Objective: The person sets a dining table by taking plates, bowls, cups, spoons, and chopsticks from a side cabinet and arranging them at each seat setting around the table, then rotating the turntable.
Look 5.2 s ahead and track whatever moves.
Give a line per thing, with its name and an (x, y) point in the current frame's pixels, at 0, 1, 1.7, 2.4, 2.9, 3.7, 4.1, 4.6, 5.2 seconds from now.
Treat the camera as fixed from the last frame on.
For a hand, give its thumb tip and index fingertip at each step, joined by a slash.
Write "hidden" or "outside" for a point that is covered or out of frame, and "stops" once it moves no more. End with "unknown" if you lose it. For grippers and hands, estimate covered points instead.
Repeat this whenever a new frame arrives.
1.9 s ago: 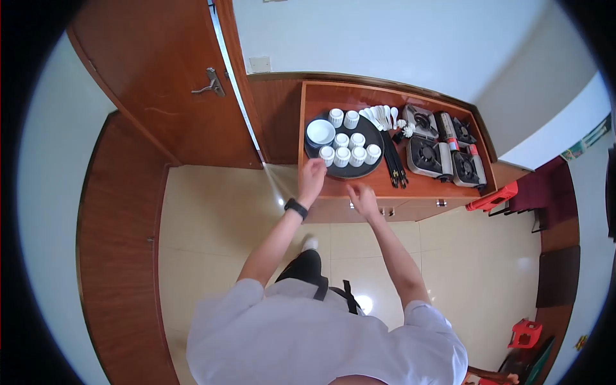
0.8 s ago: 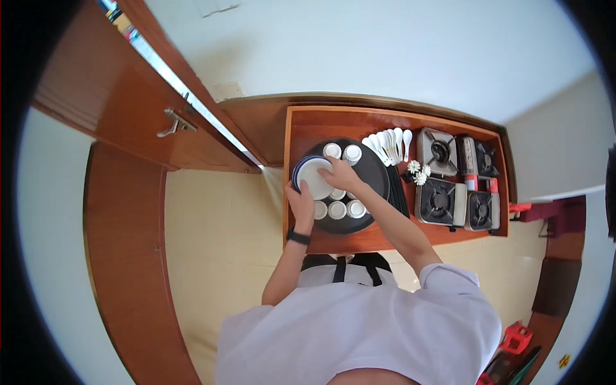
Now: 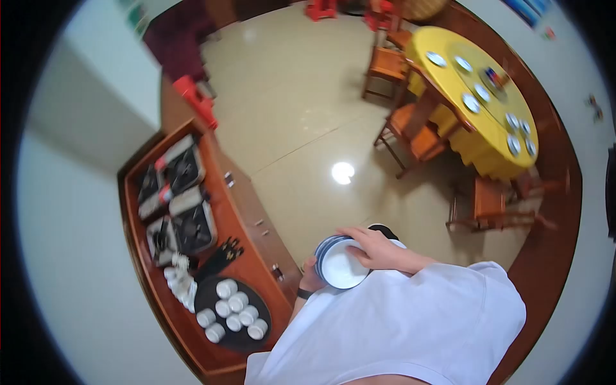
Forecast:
blue-and-white bowl: (345, 264) (509, 165) (478, 95) (470, 102) stops
blue-and-white bowl: hidden hidden (491, 122) (475, 105) (479, 87) stops
blue-and-white bowl: hidden hidden hidden hidden hidden (456, 78) (461, 71) (462, 60) (462, 63)
left hand: (314, 257)/(338, 243) (493, 156)/(498, 174) (489, 100)/(495, 109) (473, 87)/(478, 93) (473, 76)/(478, 83) (452, 66)/(456, 71) (457, 64)/(459, 69) (435, 51)/(431, 52) (430, 56)/(426, 56)
right hand: (352, 249)/(343, 231) (520, 164)/(522, 161) (482, 99)/(482, 99) (484, 91)/(485, 90) (487, 78)/(489, 67) (479, 86)/(486, 79) (467, 66)/(465, 56) (462, 60)/(466, 52) (466, 59)/(472, 53)

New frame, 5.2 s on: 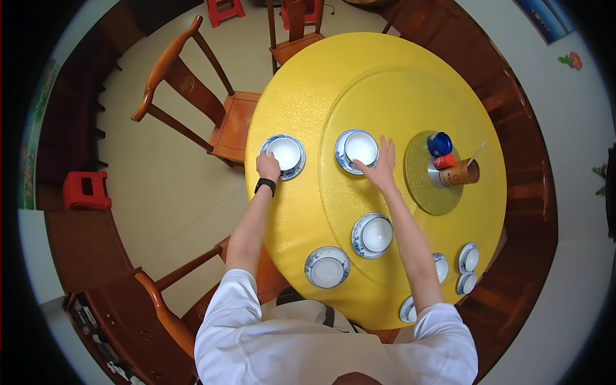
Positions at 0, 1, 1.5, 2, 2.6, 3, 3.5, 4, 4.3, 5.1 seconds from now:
white cup: hidden hidden outside outside outside outside outside outside (145, 384) outside
white cup: hidden hidden outside outside outside outside (142, 384) outside (141, 384) outside
white cup: hidden hidden (136, 379) (136, 379) (136, 379) (136, 381) (137, 384) outside outside outside
left hand: (271, 154)/(265, 153) (285, 323)/(283, 322) (272, 344)/(273, 342) outside outside outside outside outside outside/(145, 383) outside
right hand: (355, 165)/(385, 139) (358, 325)/(358, 322) (299, 349)/(301, 345) (212, 366)/(215, 359) (152, 379)/(143, 372) outside outside outside/(133, 384) outside/(140, 384) outside

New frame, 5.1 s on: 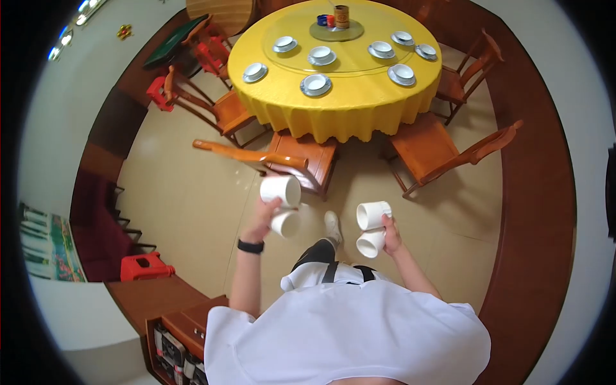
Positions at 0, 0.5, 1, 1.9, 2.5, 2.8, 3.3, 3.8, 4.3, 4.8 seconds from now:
white cup: (285, 222) hidden hidden hidden hidden (322, 45) (323, 49) stops
white cup: (280, 191) (306, 82) (318, 75) (316, 79) stops
white cup: (373, 215) (415, 94) (404, 67) stops
white cup: (372, 243) (415, 112) (416, 77) (417, 77) (380, 49) stops
left hand: (278, 198)/(281, 184) (312, 89)/(303, 75) (322, 78)/(313, 68) (322, 82)/(312, 74) (316, 58)/(311, 51) (322, 43)/(321, 41) (327, 47)/(324, 46) (357, 69)/(352, 71) (350, 128)/(343, 135) (320, 296)/(319, 301)
right hand: (384, 215)/(372, 211) (412, 87)/(422, 90) (406, 65)/(410, 59) (403, 65)/(405, 57) (376, 36)/(378, 36) (374, 38)/(377, 39) (377, 33)/(381, 30) (373, 65)/(374, 64) (354, 119)/(350, 120) (307, 274)/(303, 274)

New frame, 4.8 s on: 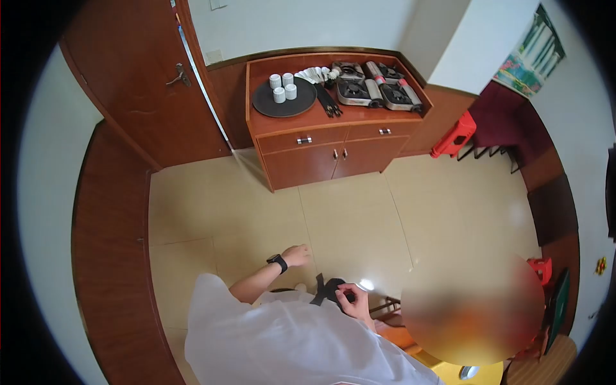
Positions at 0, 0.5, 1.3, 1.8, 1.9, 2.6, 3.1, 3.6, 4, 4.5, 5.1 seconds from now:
white cup: (279, 94) (279, 94) (268, 88) (279, 96) (282, 97) (303, 113) (356, 252) (340, 377) outside outside outside
white cup: (291, 91) (291, 91) (291, 84) (306, 100) (309, 104) (342, 143) (293, 320) outside outside outside hidden
white cup: (275, 81) (275, 81) (275, 81) (277, 80) (277, 80) (324, 110) (384, 273) outside outside outside outside
white cup: (288, 80) (288, 80) (288, 80) (287, 78) (287, 78) (354, 130) (316, 341) outside outside outside outside
left hand: (311, 259)/(307, 251) (290, 153)/(284, 148) (273, 86)/(267, 76) (278, 83)/(274, 73) (279, 81)/(272, 73) (321, 99)/(316, 110) (397, 255)/(372, 271) outside outside outside outside
right hand: (338, 291)/(341, 287) (331, 145)/(335, 137) (287, 84)/(288, 77) (283, 78)/(285, 69) (284, 78)/(286, 70) (366, 128)/(356, 126) (304, 360)/(327, 351) outside outside outside outside

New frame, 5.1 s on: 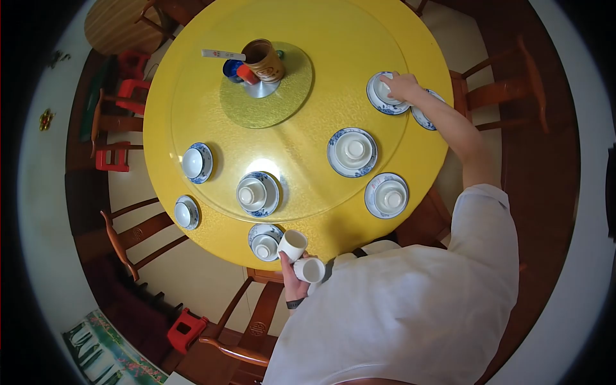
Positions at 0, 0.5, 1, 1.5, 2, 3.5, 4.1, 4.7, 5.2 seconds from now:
white cup: (309, 270) (311, 271) (300, 277) (205, 220) (191, 187) (181, 211) stops
white cup: (293, 244) (295, 246) (280, 255) (189, 201) (189, 164) stops
left hand: (277, 252)/(299, 249) (282, 252)/(301, 249) (272, 261)/(282, 257) (196, 200)/(183, 202) (195, 164)/(180, 166) (177, 207)/(173, 206) (222, 252)/(217, 256) (346, 342)/(351, 337) (371, 357)/(376, 351)
right hand: (391, 97)/(382, 77) (415, 79)/(416, 66) (429, 95)/(430, 93) (428, 91)/(440, 88) (468, 223)/(475, 221) (437, 300)/(442, 301) (394, 263)/(396, 261) (369, 273)/(379, 270) (319, 329)/(322, 320)

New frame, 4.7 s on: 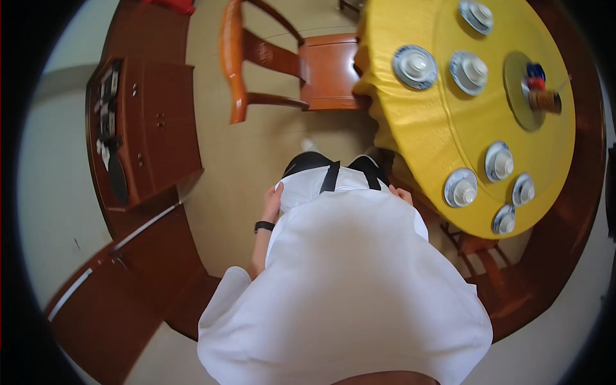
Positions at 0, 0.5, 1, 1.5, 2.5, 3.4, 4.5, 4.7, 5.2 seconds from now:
bunch of white soup spoons: hidden (106, 155) (106, 155) (106, 155) (106, 157) (108, 156) (103, 180) stops
left hand: (282, 182)/(288, 185) (234, 218)/(242, 220) (219, 211)/(227, 211) (142, 198)/(146, 199) (107, 163)/(105, 164) (104, 161)/(104, 161) (102, 178)/(103, 177) stops
right hand: (389, 186)/(391, 196) (281, 138)/(295, 140) (225, 121)/(234, 120) (144, 133)/(144, 128) (103, 157)/(100, 146) (104, 156)/(106, 150) (101, 181)/(100, 178) (102, 182)/(102, 180) (101, 177)/(101, 175)

